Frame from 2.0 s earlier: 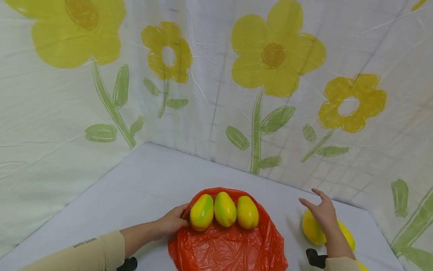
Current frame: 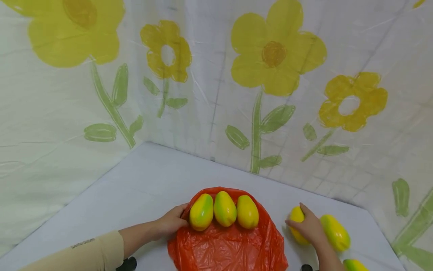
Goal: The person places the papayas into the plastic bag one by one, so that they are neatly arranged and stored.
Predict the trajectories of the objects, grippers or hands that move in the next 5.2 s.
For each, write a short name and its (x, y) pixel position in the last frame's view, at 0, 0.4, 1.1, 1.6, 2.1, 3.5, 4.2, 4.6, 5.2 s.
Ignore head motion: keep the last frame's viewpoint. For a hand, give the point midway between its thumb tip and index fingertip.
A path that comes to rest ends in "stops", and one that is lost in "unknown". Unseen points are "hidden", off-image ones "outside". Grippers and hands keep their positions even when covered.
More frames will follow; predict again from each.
yellow-green papaya: (300, 225) (301, 225) (302, 226) (304, 225) (300, 222) (262, 225) (235, 237) (216, 244) (196, 249)
right hand: (292, 211) (292, 213) (295, 214) (298, 211) (293, 207) (256, 209) (228, 219) (209, 226) (191, 231)

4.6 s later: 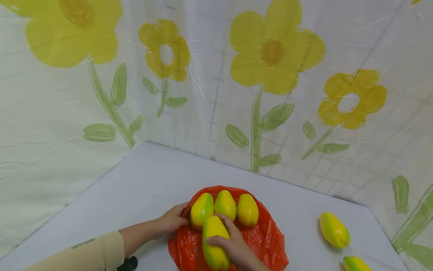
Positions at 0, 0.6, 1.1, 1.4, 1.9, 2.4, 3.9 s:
yellow-green papaya: (216, 243) (196, 248) (194, 247) (193, 249) (193, 249) (192, 250) (202, 250)
right hand: (209, 225) (192, 230) (189, 231) (187, 234) (187, 234) (186, 235) (224, 228)

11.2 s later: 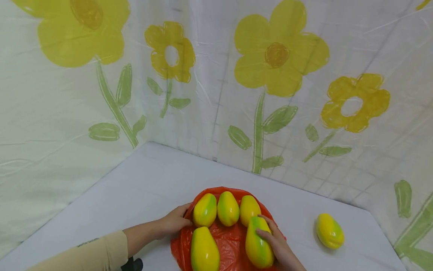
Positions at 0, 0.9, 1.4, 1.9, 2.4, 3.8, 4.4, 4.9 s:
yellow-green papaya: (259, 242) (232, 246) (227, 249) (224, 249) (224, 248) (228, 248) stops
right hand: (255, 221) (229, 226) (225, 230) (221, 232) (218, 229) (263, 211) (308, 201) (323, 196)

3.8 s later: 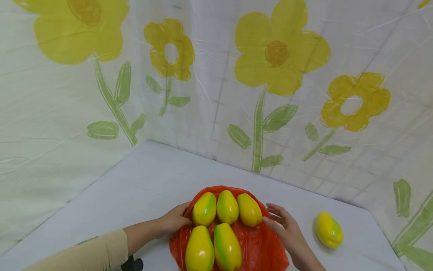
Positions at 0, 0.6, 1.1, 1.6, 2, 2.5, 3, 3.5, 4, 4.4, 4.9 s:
yellow-green papaya: (329, 230) (329, 230) (329, 230) (329, 230) (329, 230) (330, 232) (330, 231) (331, 227) (330, 226) (326, 227) (315, 225)
right hand: (262, 210) (307, 200) (323, 195) (322, 199) (311, 214) (318, 220) (319, 220) (320, 215) (322, 212) (318, 210) (307, 209)

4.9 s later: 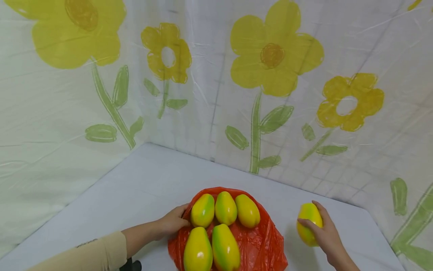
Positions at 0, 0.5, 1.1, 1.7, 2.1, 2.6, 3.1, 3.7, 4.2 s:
yellow-green papaya: (311, 224) (294, 227) (276, 232) (264, 238) (261, 239) (254, 243) (249, 248) (248, 252) hidden
right hand: (304, 208) (288, 211) (271, 216) (259, 220) (256, 222) (249, 225) (247, 230) (245, 237) unknown

